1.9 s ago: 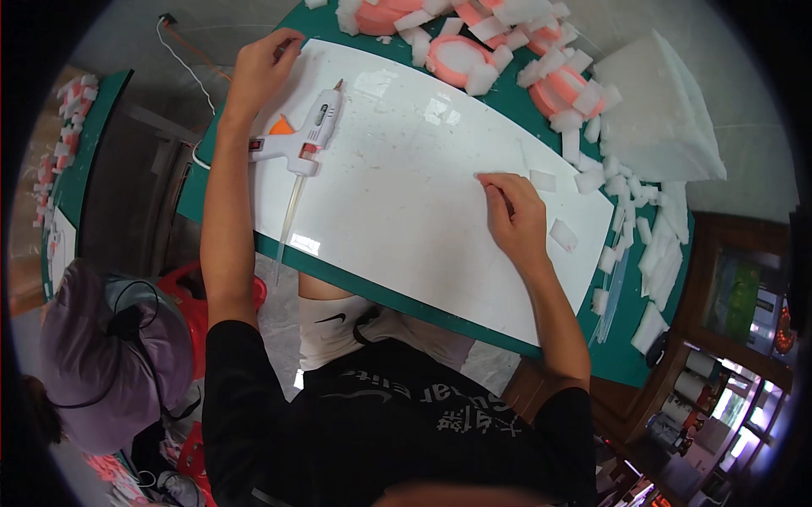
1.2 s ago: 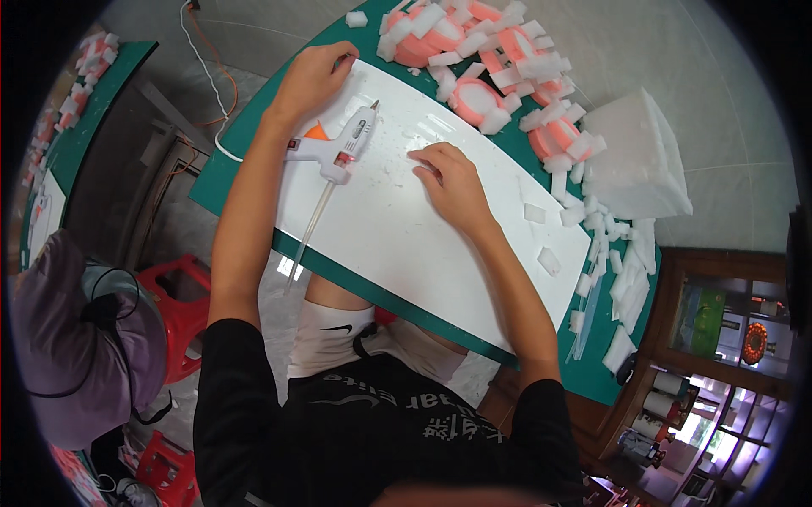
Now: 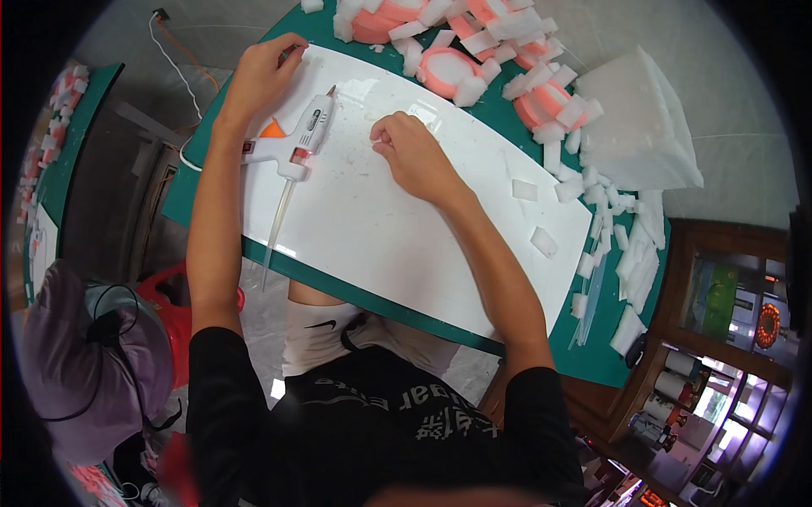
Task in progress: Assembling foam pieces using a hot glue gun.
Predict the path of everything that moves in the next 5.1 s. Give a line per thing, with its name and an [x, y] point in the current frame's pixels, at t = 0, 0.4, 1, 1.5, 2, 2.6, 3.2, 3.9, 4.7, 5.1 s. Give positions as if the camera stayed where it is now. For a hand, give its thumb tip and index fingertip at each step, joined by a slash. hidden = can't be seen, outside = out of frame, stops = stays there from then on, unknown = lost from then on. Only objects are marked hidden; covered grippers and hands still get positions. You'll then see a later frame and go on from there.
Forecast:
left hand: [300, 50]/[302, 42] [297, 49]/[298, 43] [300, 50]/[302, 44] [299, 53]/[302, 46] [301, 54]/[305, 46] [303, 55]/[307, 48] [302, 57]/[304, 50] [275, 58]/[276, 55] [267, 49]/[269, 47] [264, 49]/[265, 46]
right hand: [378, 147]/[377, 140] [370, 147]/[373, 140] [371, 143]/[375, 139] [371, 154]/[374, 144] [394, 137]/[394, 135] [403, 147]/[390, 139] [387, 150]/[384, 142] [365, 156]/[365, 141] [357, 151]/[356, 134] [355, 149]/[349, 139]

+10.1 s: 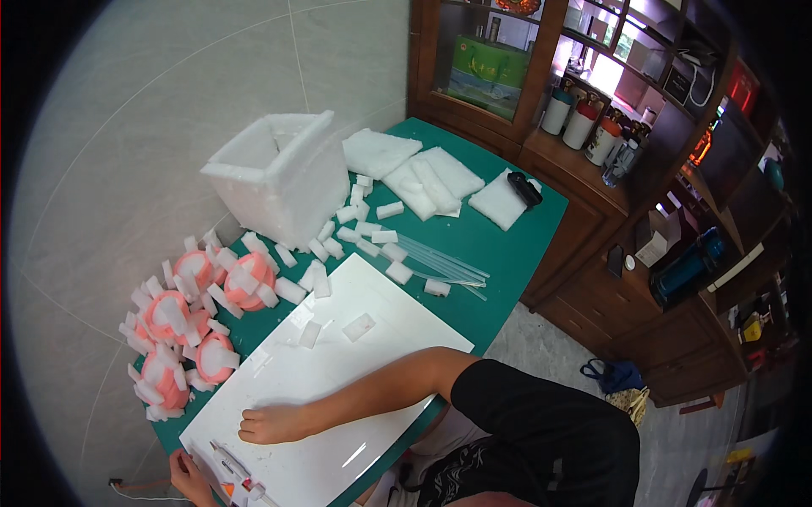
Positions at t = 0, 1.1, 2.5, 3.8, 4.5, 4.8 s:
right hand: [260, 434]/[256, 431] [260, 435]/[255, 433] [264, 439]/[260, 437] [259, 434]/[253, 434] [241, 418]/[232, 414] [234, 427]/[225, 426]

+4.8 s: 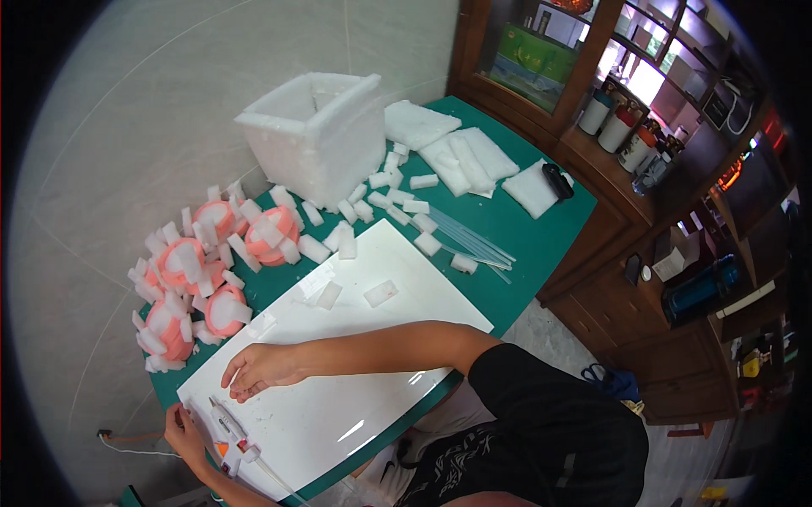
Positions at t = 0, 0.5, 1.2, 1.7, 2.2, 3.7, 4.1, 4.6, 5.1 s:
right hand: [235, 388]/[227, 387] [281, 332]/[277, 335] [298, 318]/[288, 316] [311, 236]/[305, 241] [338, 307]/[328, 305] [333, 317]/[326, 322] [335, 322]/[331, 328] [328, 301]/[327, 329] [336, 324]/[326, 328]

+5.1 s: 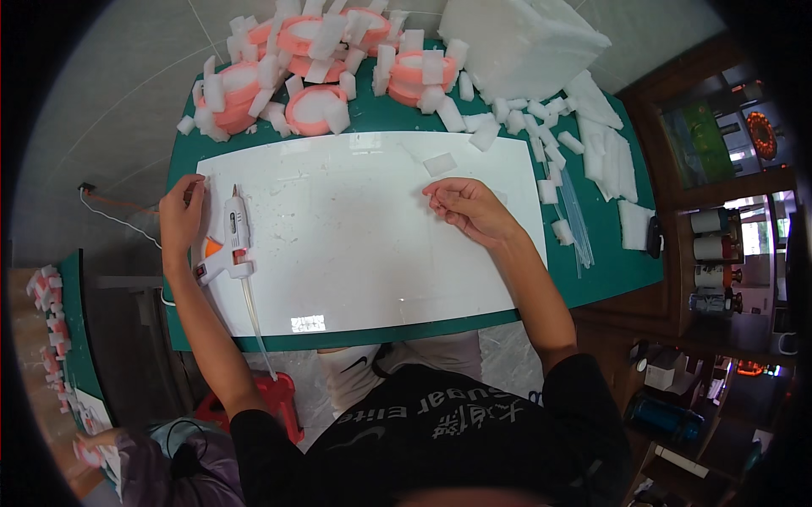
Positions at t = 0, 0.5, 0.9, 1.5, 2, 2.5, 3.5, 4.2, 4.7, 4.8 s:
white hot glue gun: [232, 248] [232, 248] [232, 248] [232, 248] [232, 248] [232, 248] [232, 248] [237, 243] [266, 284] [277, 285]
pink foam ring with white center: hidden hidden [69, 328] [69, 328] [67, 317] [70, 309] [313, 242] [367, 214] [369, 218] [366, 221]
left hand: [198, 183]/[199, 178] [196, 184]/[196, 180] [210, 177]/[212, 170] [152, 175]/[153, 166] [83, 313]/[76, 307] [74, 297]/[71, 292] [299, 288]/[308, 269] [214, 271]/[218, 235] [266, 303]/[264, 275] [276, 304]/[272, 284]
right hand: [436, 193]/[420, 190] [438, 194]/[441, 184] [461, 184]/[455, 182] [484, 149]/[476, 145] [503, 164]/[504, 161] [481, 178]/[481, 170] [362, 232]/[346, 197] [396, 220]/[386, 190] [391, 232]/[382, 202] [388, 234]/[380, 204]

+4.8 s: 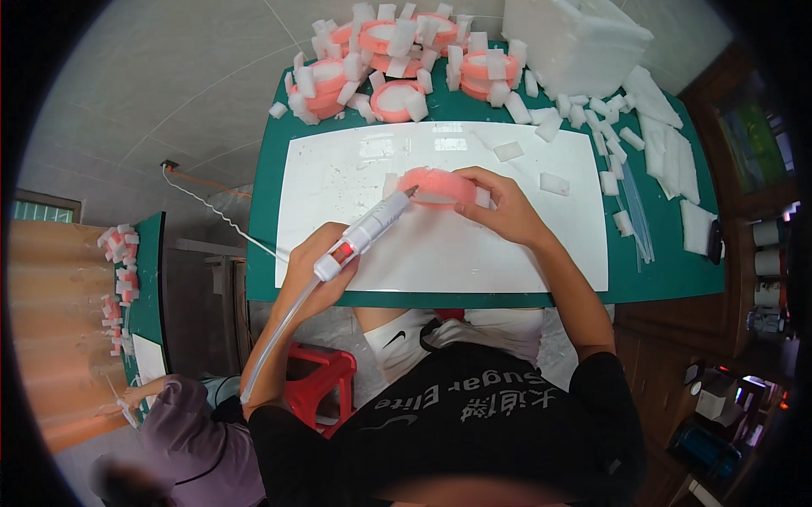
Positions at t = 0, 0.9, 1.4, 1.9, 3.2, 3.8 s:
white hot glue gun: [355, 240] [354, 237] [335, 230] [321, 208] stops
pink foam ring with white center: [436, 188] [438, 190] [442, 191] [439, 197] [417, 212] [418, 215]
small white foam block: [548, 127] [548, 127] [548, 127] [548, 127] [450, 207] [445, 213]
left hand: [352, 257]/[351, 239] [353, 255]/[339, 253] [332, 242]/[325, 220] [308, 233]/[304, 197] [422, 225]/[417, 197] [428, 227]/[422, 205]
right hand: [458, 208]/[453, 182] [457, 212]/[451, 183] [459, 211]/[452, 181] [460, 217]/[453, 188] [470, 234]/[454, 196] [464, 224]/[450, 203]

